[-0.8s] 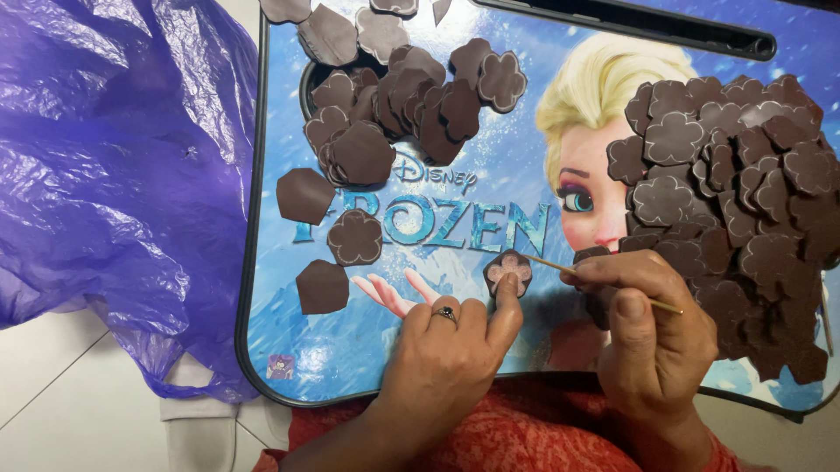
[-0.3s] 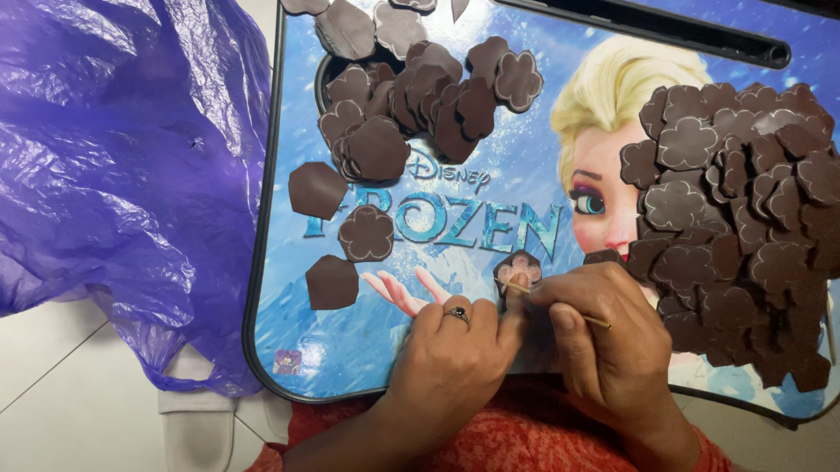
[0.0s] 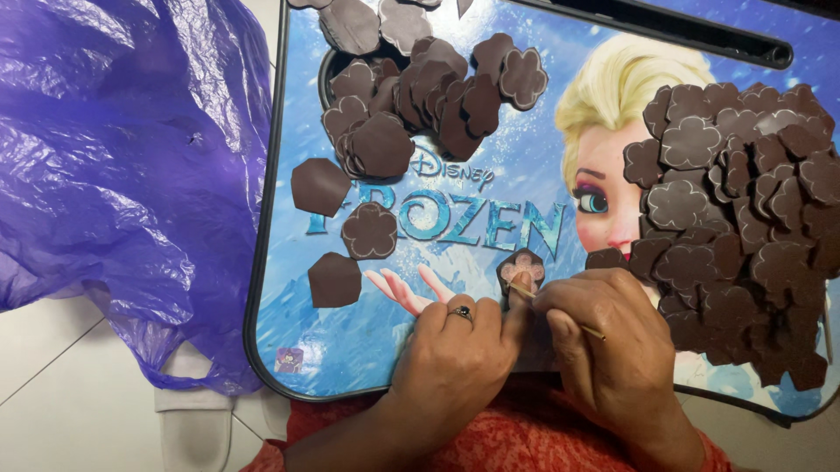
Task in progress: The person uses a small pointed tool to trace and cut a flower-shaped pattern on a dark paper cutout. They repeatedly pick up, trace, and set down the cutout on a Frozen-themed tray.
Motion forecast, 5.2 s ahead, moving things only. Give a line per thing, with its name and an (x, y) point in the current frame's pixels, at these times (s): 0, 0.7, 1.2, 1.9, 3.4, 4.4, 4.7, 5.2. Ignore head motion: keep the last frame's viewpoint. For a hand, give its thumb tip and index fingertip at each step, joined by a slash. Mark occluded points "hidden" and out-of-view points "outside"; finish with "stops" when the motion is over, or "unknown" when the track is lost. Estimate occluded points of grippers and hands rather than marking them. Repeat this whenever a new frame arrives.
thin pointed wooden tool: (558, 312) (548, 298) (553, 293) (567, 281) (595, 291) (604, 305) (611, 296) (601, 314)
left hand: (492, 326)/(500, 295) (494, 324)/(500, 294) (495, 323)/(502, 286) (494, 324)/(512, 269) (499, 326)/(525, 271) (499, 325)/(526, 276) (507, 325)/(523, 285) (527, 308)/(531, 284)
right hand: (550, 303)/(550, 298) (538, 287)/(541, 282) (543, 282)/(541, 278) (560, 272)/(560, 271) (590, 281)/(588, 281) (599, 292)/(599, 294) (605, 287)/(605, 290) (595, 305)/(593, 304)

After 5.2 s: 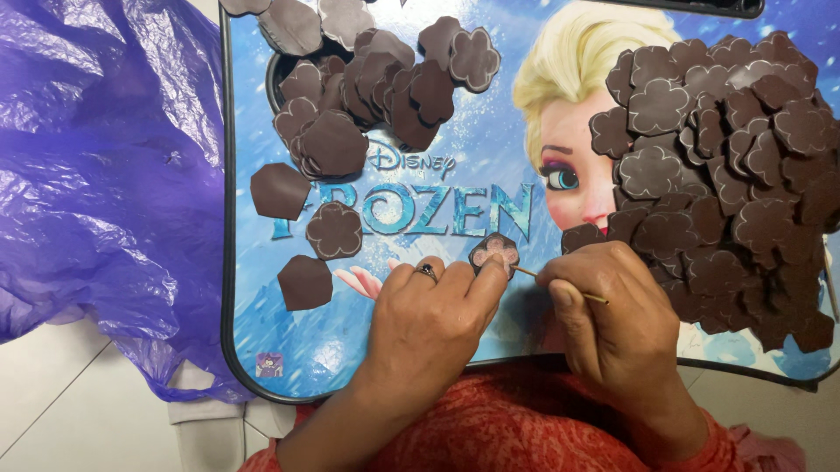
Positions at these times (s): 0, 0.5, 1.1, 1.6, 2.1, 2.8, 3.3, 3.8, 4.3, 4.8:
thin pointed wooden tool: (559, 283) (547, 298) (556, 286) (542, 294) (535, 302) (531, 296) (509, 301) stops
small pink flower template: (495, 254) (493, 256) (491, 255) (492, 256) (492, 256) (492, 257) (492, 257) (491, 258) (488, 256) (485, 286)
dark brown paper cutout: (493, 256) (492, 257) (490, 257) (490, 257) (490, 257) (491, 258) (490, 258) (489, 259) (487, 258) (484, 288)
left hand: (493, 286)/(494, 261) (491, 286)/(490, 265) (490, 283)/(492, 261) (483, 293)/(494, 262) (480, 284)/(486, 266) (476, 319)/(477, 283) (468, 331)/(450, 330) (468, 328)/(460, 323) (466, 328)/(459, 315) (470, 328)/(479, 282)
right hand: (553, 275)/(551, 275) (540, 290)/(538, 289) (551, 275)/(550, 280) (538, 284)/(534, 283) (524, 292)/(523, 291) (525, 287)/(523, 285) (500, 293)/(499, 293) (498, 299)/(501, 297) (493, 298)/(497, 294) (631, 292)/(608, 280)

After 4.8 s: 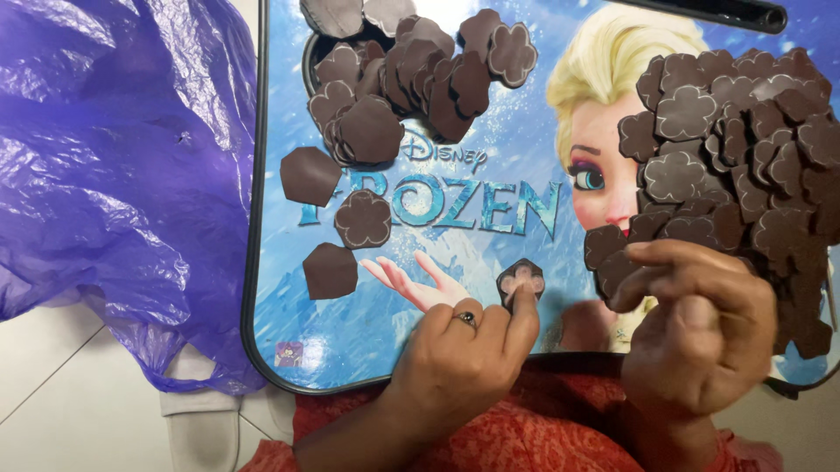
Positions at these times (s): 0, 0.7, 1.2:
thin pointed wooden tool: (546, 297) (541, 292) (615, 281)
dark brown paper cutout: (521, 283) (525, 281) (590, 281)
left hand: (505, 323)/(518, 278) (525, 313)/(505, 272) (384, 228)/(354, 200)
right hand: (685, 291)/(664, 277) (530, 305)/(532, 255) (583, 287)/(604, 259)

